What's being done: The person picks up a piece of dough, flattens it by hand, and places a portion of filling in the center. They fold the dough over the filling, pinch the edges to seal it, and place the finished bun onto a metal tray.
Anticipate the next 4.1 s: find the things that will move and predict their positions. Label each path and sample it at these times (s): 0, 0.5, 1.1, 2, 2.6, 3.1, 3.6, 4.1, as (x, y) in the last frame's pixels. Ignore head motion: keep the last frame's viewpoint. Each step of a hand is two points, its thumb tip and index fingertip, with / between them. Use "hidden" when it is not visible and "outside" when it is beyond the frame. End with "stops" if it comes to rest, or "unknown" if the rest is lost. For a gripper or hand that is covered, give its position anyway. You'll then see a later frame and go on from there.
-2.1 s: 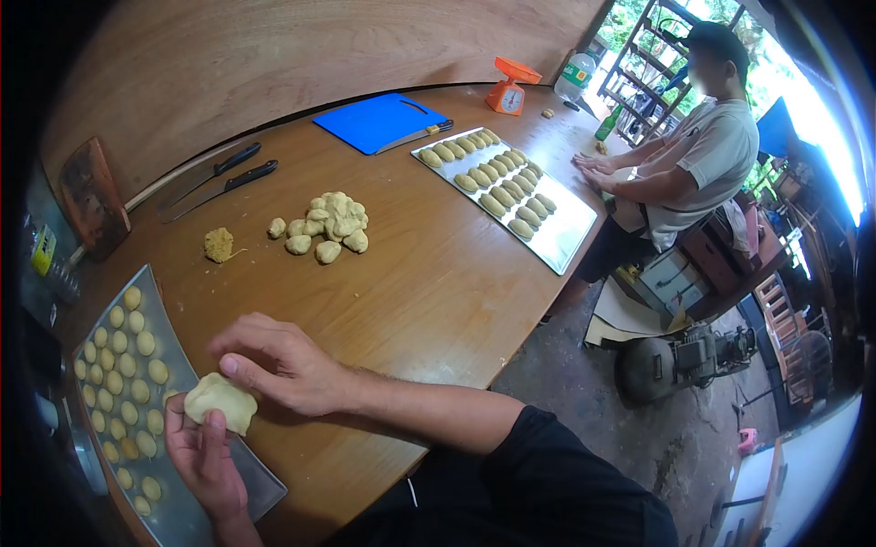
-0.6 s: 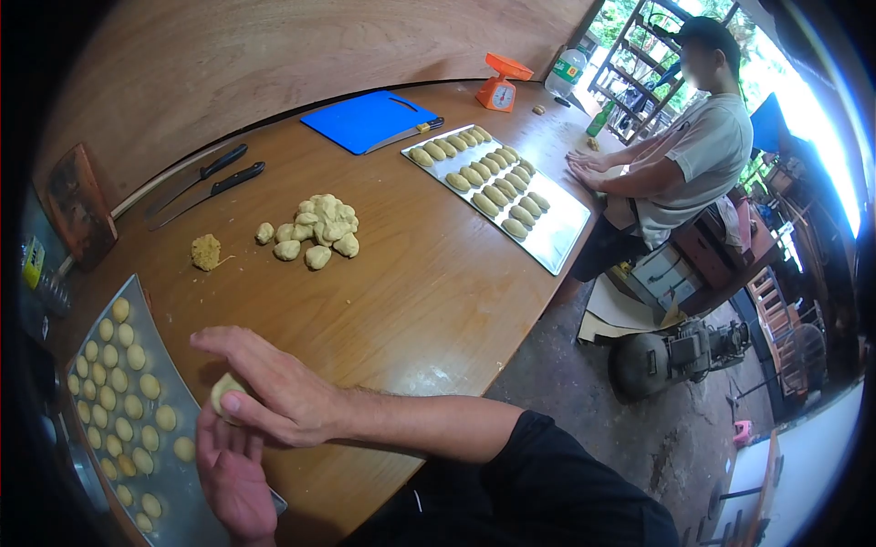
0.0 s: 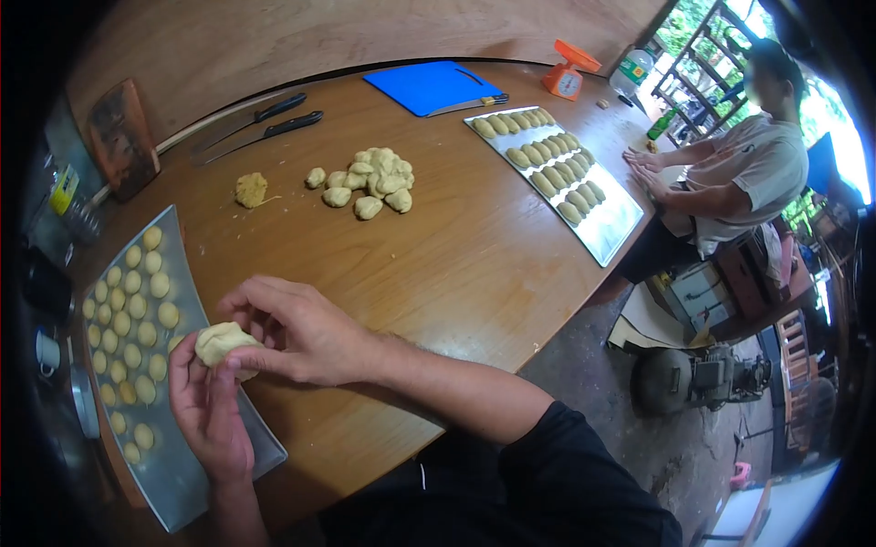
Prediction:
pale dough piece: (223, 346) (225, 358) (228, 373) (236, 373) (220, 355) (228, 360) (233, 369) (235, 366)
left hand: (215, 365)/(195, 327) (225, 370)/(205, 344) (215, 383)/(208, 361) (218, 377)/(219, 368) (217, 373)/(187, 325) (213, 377)/(195, 327) (219, 373)/(205, 351) (223, 377)/(208, 345)
right hand: (231, 361)/(230, 315) (235, 366)/(236, 346) (236, 380)/(244, 365) (235, 370)/(244, 353) (238, 376)/(234, 348) (237, 383)/(233, 356) (235, 395)/(232, 371) (236, 390)/(236, 365)

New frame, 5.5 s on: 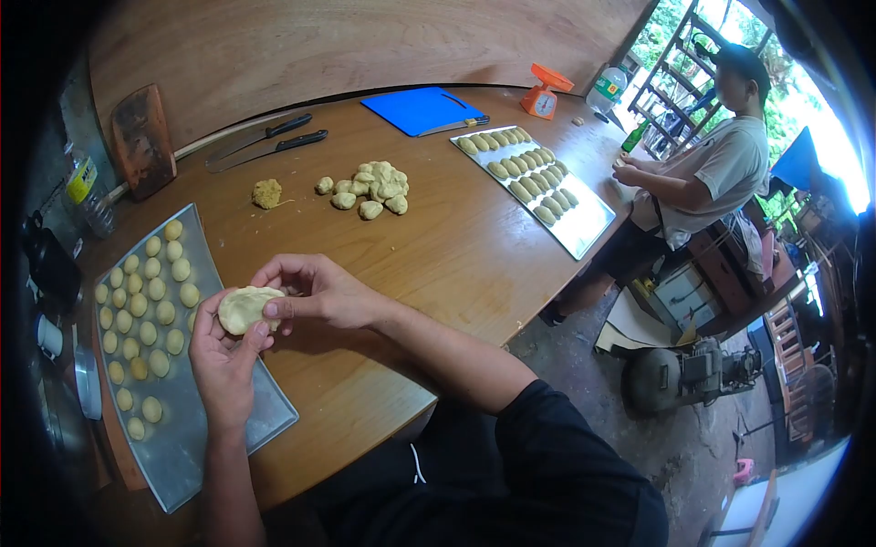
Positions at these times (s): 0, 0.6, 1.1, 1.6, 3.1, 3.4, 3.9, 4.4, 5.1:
pale dough piece: (248, 309) (252, 318) (265, 318) (266, 310) (271, 308) (266, 319) (278, 284) (310, 255) (351, 288)
left hand: (263, 320)/(246, 304) (257, 321)/(246, 302) (261, 327)/(257, 309) (258, 322)/(253, 306) (257, 320)/(254, 305) (249, 323)/(248, 310) (244, 328)/(239, 305) (273, 344)/(265, 320) (499, 479)/(497, 468)
right hand: (267, 309)/(257, 298) (268, 322)/(259, 298) (276, 318)/(263, 296) (271, 302)/(265, 292) (269, 329)/(260, 292) (275, 331)/(262, 300) (275, 288)/(278, 281) (302, 240)/(303, 243) (368, 258)/(376, 266)

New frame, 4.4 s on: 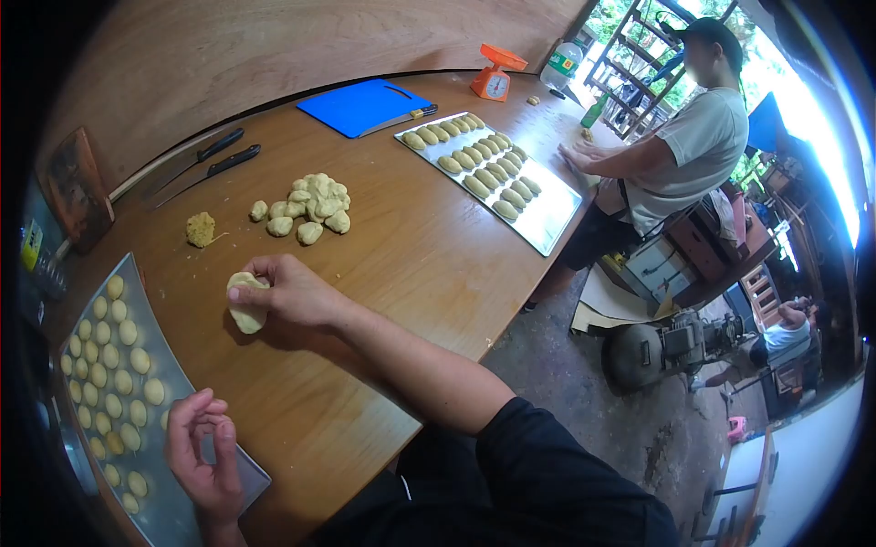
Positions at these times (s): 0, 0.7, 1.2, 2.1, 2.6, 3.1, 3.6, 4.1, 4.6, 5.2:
pale dough piece: (246, 302) (298, 330) (298, 330) (298, 330) (298, 330) (298, 330) (298, 330) (296, 329) (294, 328) (300, 334)
small portion of yellow-brown filling: hidden hidden hidden hidden (203, 229) (258, 281) hidden hidden hidden hidden
left hand: (222, 423)/(208, 395) (487, 508)/(484, 496) (463, 496)/(462, 482) (450, 490)/(447, 478) (450, 493)/(448, 480) (447, 495)/(441, 485) (438, 504)/(429, 487) (436, 502)/(434, 484) unknown
right hand: (231, 292)/(236, 291) (308, 297)/(321, 302) (242, 312)/(243, 281) (205, 235)/(202, 213) (204, 228)/(204, 216) (254, 288)/(260, 282) (312, 351)/(290, 338) (325, 355)/(299, 339) (289, 353)/(285, 324) (299, 355)/(295, 325)

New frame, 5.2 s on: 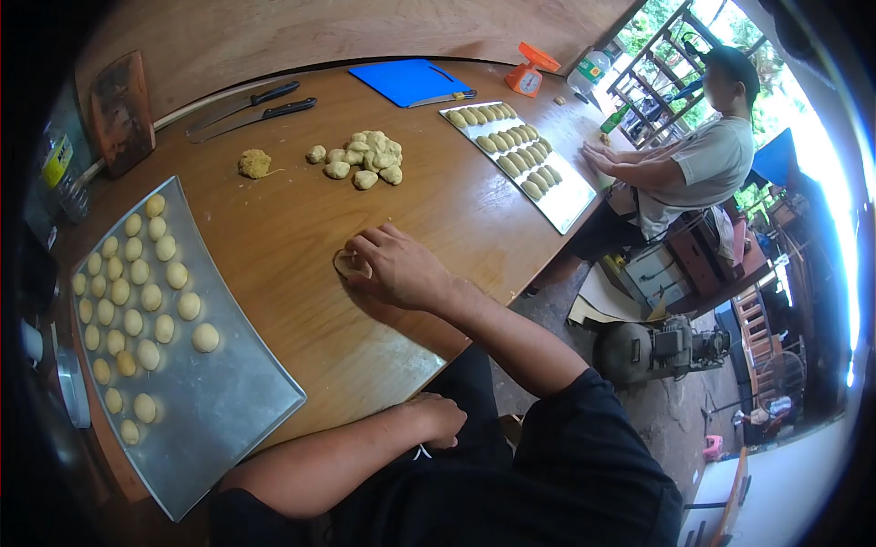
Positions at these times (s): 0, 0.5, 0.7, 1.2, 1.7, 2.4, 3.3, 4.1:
pale dough piece: (352, 264) (350, 268) (350, 261) (386, 312) (374, 323) (355, 337) (375, 342) (370, 335)
left hand: (452, 445)/(450, 426) (456, 442)/(458, 423) (483, 433)/(482, 419) (359, 318)/(368, 304) (351, 332)/(362, 309) (363, 343)/(361, 315) (375, 353)/(370, 326) (359, 340)/(367, 320)
right hand: (353, 280)/(353, 252) (358, 273)/(354, 253) (368, 271)/(364, 254) (415, 318)/(411, 299) (389, 331)/(382, 305) (384, 368)/(376, 339) (381, 361)/(379, 305) (389, 354)/(380, 318)

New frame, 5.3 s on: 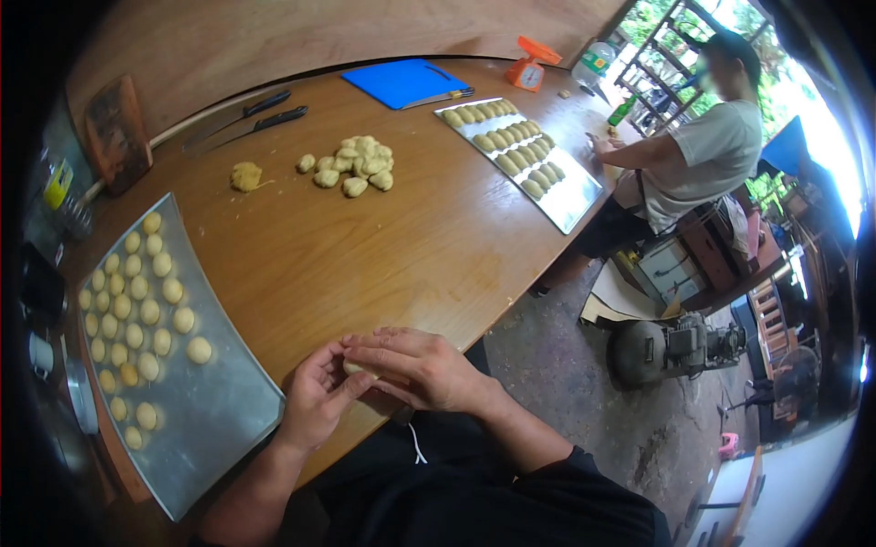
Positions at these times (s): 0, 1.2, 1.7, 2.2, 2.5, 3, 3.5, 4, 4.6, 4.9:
pale dough piece: (357, 368) (367, 366) (367, 352) (372, 370) (369, 368) (365, 363) (373, 359) (372, 358) (372, 368) (370, 382)
left hand: (368, 375)/(367, 352) (371, 378)/(376, 346) (363, 371)/(367, 352) (362, 373)/(374, 360) (365, 371)/(367, 346) (364, 375)/(367, 352) (373, 379)/(366, 345) (349, 356)/(366, 340) stops
right hand: (372, 388)/(349, 352) (384, 382)/(366, 346) (375, 379)/(358, 345) (373, 395)/(363, 348) (382, 391)/(365, 356) (383, 401)/(379, 358) (386, 371)/(388, 340) (384, 376)/(375, 342) (379, 385)/(367, 345) (364, 399)/(356, 345)

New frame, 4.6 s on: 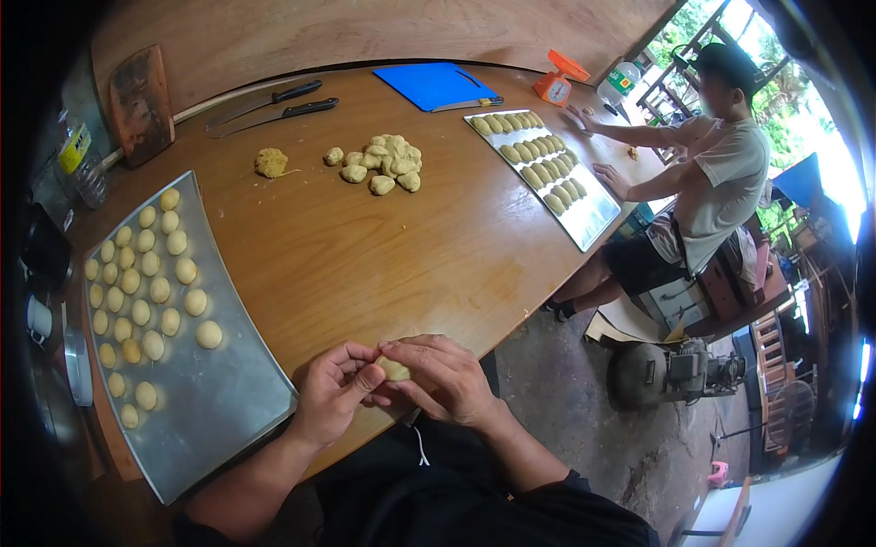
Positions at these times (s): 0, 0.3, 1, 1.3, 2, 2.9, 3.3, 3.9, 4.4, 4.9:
pale dough piece: (391, 369) (388, 383) (406, 343) (390, 361) (390, 373) (393, 371) (382, 379) (385, 372) (374, 380) (378, 373)
left hand: (374, 362)/(381, 362) (369, 362)/(389, 368) (388, 378)/(381, 341) (401, 395)/(384, 346) (385, 380)/(384, 354) (387, 386)/(396, 351) (393, 391)/(389, 364) (387, 376)/(391, 353) (390, 389)/(392, 354) (385, 377)/(393, 362)
right hand: (396, 387)/(389, 346) (381, 399)/(380, 345) (417, 339)/(404, 321) (409, 339)/(387, 344) (403, 389)/(402, 360) (397, 370)/(395, 353) (395, 367)/(380, 358) (397, 392)/(385, 352) (387, 398)/(371, 357) (384, 396)/(375, 351)

